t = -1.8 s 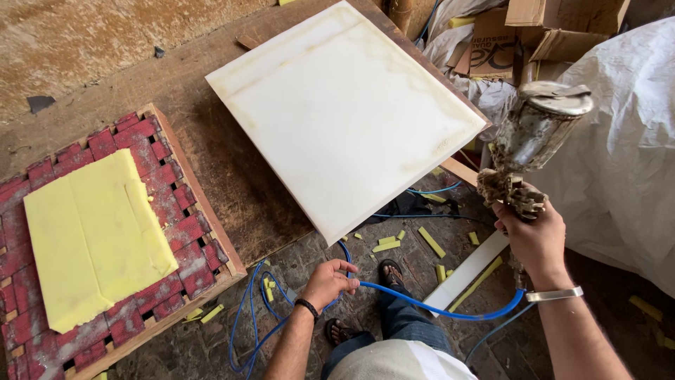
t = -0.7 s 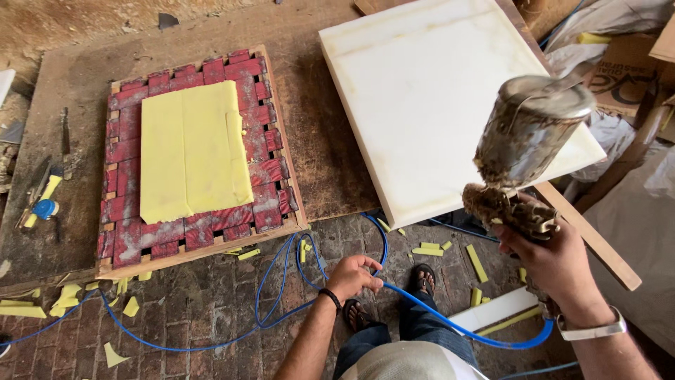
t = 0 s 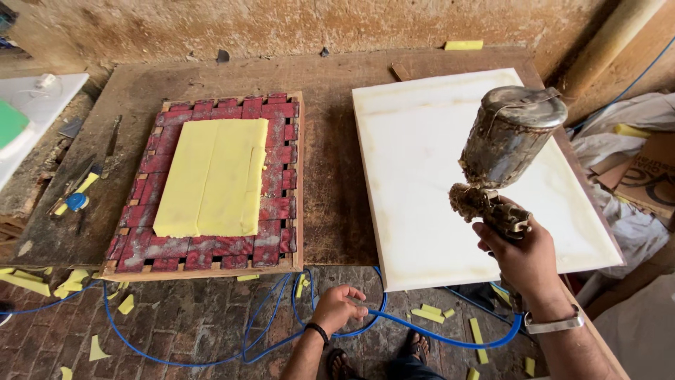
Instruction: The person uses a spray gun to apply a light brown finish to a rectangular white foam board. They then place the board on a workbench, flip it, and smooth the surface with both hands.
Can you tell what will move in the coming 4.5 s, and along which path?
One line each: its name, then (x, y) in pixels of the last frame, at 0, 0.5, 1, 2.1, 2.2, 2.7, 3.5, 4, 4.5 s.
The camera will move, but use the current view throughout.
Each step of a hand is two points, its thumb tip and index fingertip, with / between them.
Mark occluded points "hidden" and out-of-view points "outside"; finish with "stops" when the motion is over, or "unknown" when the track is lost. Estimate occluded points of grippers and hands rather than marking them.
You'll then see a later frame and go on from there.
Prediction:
metal spray gun: (501, 169) (531, 119) (579, 128) outside outside (577, 106) (525, 186) (493, 283) (638, 328)
blue air hose: (382, 315) (391, 288) (401, 283) (451, 272) (451, 271) (414, 274) (383, 287) (378, 343) (407, 357)
left hand: (364, 309)/(361, 299) (372, 287)/(370, 281) (383, 277)/(381, 272) (432, 269)/(427, 266) (432, 270)/(428, 266) (395, 271)/(392, 266) (364, 278)/(362, 268) (365, 327)/(369, 311) (393, 343)/(393, 329)
right hand: (478, 226)/(491, 201) (501, 173)/(517, 150) (537, 176)/(555, 157) (628, 149)/(645, 138) (631, 147)/(651, 132) (548, 154)/(559, 136) (500, 236)/(516, 215) (473, 336)/(486, 313) (583, 365)/(606, 351)

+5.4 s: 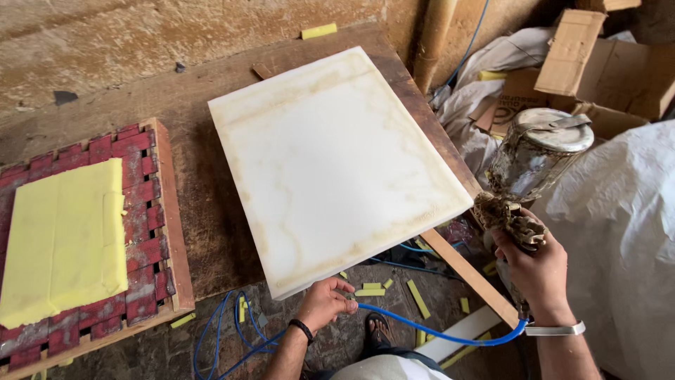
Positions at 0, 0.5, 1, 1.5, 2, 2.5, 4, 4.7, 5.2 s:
metal spray gun: (524, 185) (493, 104) (415, 115) (356, 210) (343, 216) (366, 223) (447, 189) (472, 154) (454, 205)
blue air hose: (371, 307) (365, 287) (335, 296) (298, 336) (283, 346) (300, 349) (323, 325) (324, 307) (350, 323)
left hand: (355, 303)/(352, 293) (347, 293)/(341, 288) (317, 304)/(310, 297) (278, 334)/(274, 319) (262, 347)/(259, 331) (283, 346)/(280, 326) (306, 324)/(303, 307) (306, 309)/(301, 298) (334, 317)/(331, 297)
right hand: (497, 233)/(506, 212) (465, 154)/(472, 141) (403, 171)/(405, 159) (355, 263)/(363, 234) (334, 276)/(350, 239) (369, 276)/(377, 257) (428, 242)/(445, 221) (438, 208)/(459, 181) (447, 257)/(454, 247)

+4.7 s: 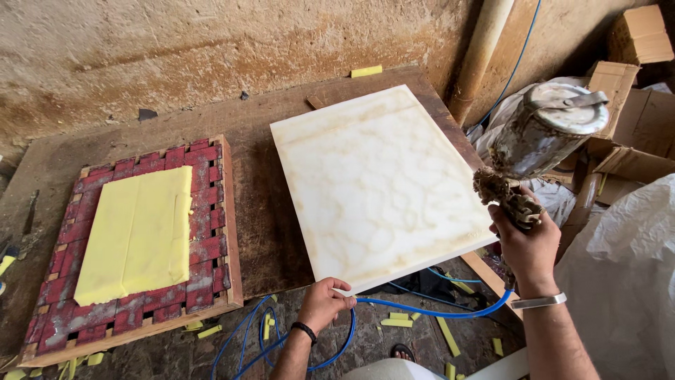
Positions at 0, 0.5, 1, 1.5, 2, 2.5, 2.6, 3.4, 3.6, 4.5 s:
metal spray gun: (527, 164) (504, 214) (507, 175) (476, 145) (463, 143) (420, 209) (420, 221) (481, 187) (492, 192) (519, 159)
blue air hose: (371, 301) (395, 317) (371, 308) (348, 306) (339, 308) (347, 325) (354, 333) (356, 319) (362, 317) (405, 302)
left hand: (355, 300)/(349, 290) (381, 309)/(378, 292) (357, 308)/(350, 296) (330, 309)/(324, 300) (322, 308)/(315, 298) (335, 322)/(331, 304) (340, 326)/(337, 307) (341, 314)/(337, 302) (347, 313)/(342, 300) (389, 301)/(382, 291)
right hand: (493, 209)/(512, 188) (495, 259)/(502, 253) (481, 222)/(489, 206) (452, 195)/(467, 172) (438, 196)/(452, 176) (423, 263)/(426, 244) (424, 273)/(426, 259) (459, 236)/(473, 212) (465, 242)/(478, 220) (504, 205)/(515, 182)

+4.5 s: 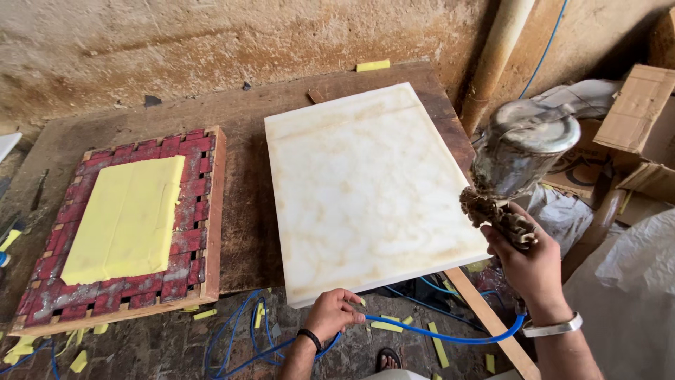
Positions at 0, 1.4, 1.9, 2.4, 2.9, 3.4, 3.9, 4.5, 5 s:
metal spray gun: (509, 182) (562, 236) (540, 164) (416, 168) (295, 250) (119, 245) (38, 230) outside outside
blue air hose: (380, 319) (409, 339) (374, 327) (322, 348) outside outside outside outside outside
left hand: (363, 316)/(359, 304) (396, 328)/(392, 309) (357, 332)/(350, 321) (305, 356)/(298, 345) outside outside outside outside outside
right hand: (487, 231)/(505, 206) (533, 280)/(546, 257) (504, 211)/(523, 190) (398, 218)/(413, 192) (304, 295)/(313, 284) (129, 307)/(147, 273) (55, 276)/(66, 263) outside outside

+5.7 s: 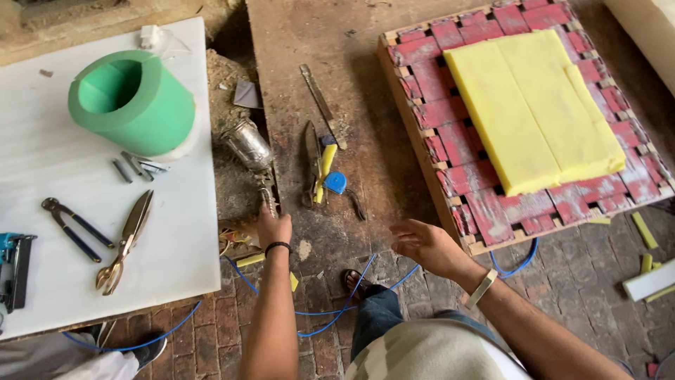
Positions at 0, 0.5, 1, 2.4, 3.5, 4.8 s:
metal spray gun: (255, 158) (235, 148) (235, 148) hidden hidden hidden
left hand: (283, 214)/(264, 201) (372, 243)/(356, 219) (494, 261)/(485, 231) outside outside outside
right hand: (395, 247)/(392, 230) (473, 277)/(468, 256) (579, 351)/(574, 326) outside outside outside

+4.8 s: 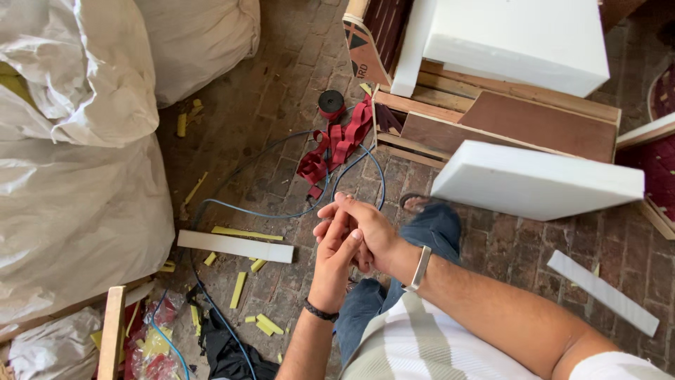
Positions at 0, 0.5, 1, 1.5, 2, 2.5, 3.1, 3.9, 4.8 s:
plain white foam slab: (536, 180) (514, 213) (520, 170) (532, 181) (509, 170) (501, 149) hidden hidden hidden
left hand: (357, 232)/(350, 203) (369, 189)/(371, 176) (357, 198)/(361, 193) (365, 192)/(369, 191) (382, 189)/(386, 187) (375, 188)/(361, 173) (321, 293)/(264, 299) outside outside
right hand: (343, 192)/(325, 215) (431, 200)/(441, 206) (449, 202)/(468, 185) (499, 170)/(489, 178) (466, 167)/(460, 172) (378, 162)/(366, 174) (264, 297)/(281, 311) outside outside

